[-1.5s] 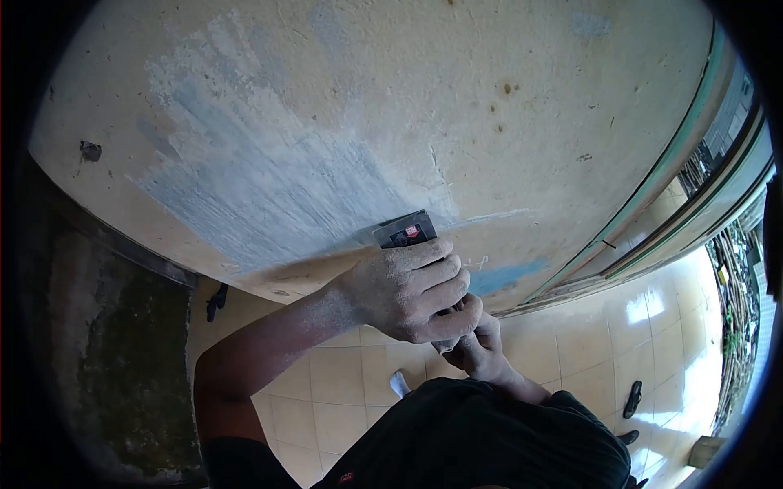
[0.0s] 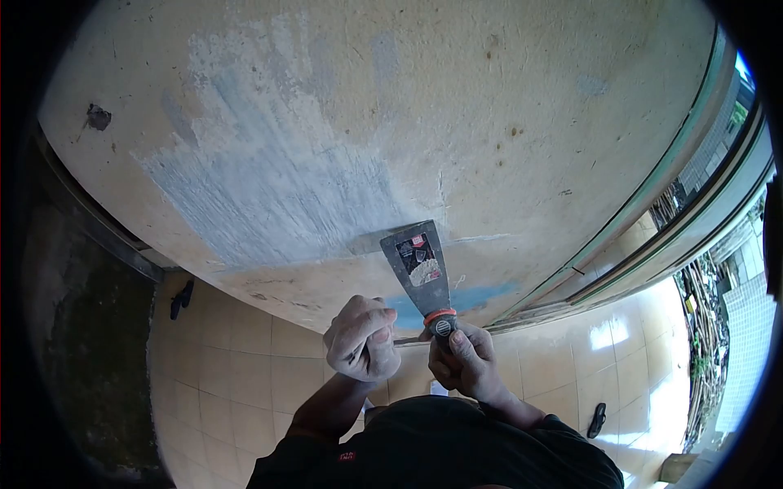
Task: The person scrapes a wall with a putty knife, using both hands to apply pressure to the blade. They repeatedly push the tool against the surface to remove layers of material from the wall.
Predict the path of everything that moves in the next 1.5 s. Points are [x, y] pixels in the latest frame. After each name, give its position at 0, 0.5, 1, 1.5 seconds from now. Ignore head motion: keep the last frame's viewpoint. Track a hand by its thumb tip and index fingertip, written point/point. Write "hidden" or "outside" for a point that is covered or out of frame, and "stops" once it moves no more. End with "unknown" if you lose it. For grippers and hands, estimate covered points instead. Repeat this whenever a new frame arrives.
left hand: [378, 335]/[380, 319] [434, 306]/[442, 306] [432, 296]/[437, 304] [437, 288]/[436, 299]
right hand: [460, 329]/[426, 340] [433, 332]/[422, 356] [437, 322]/[428, 347] [432, 314]/[422, 336]

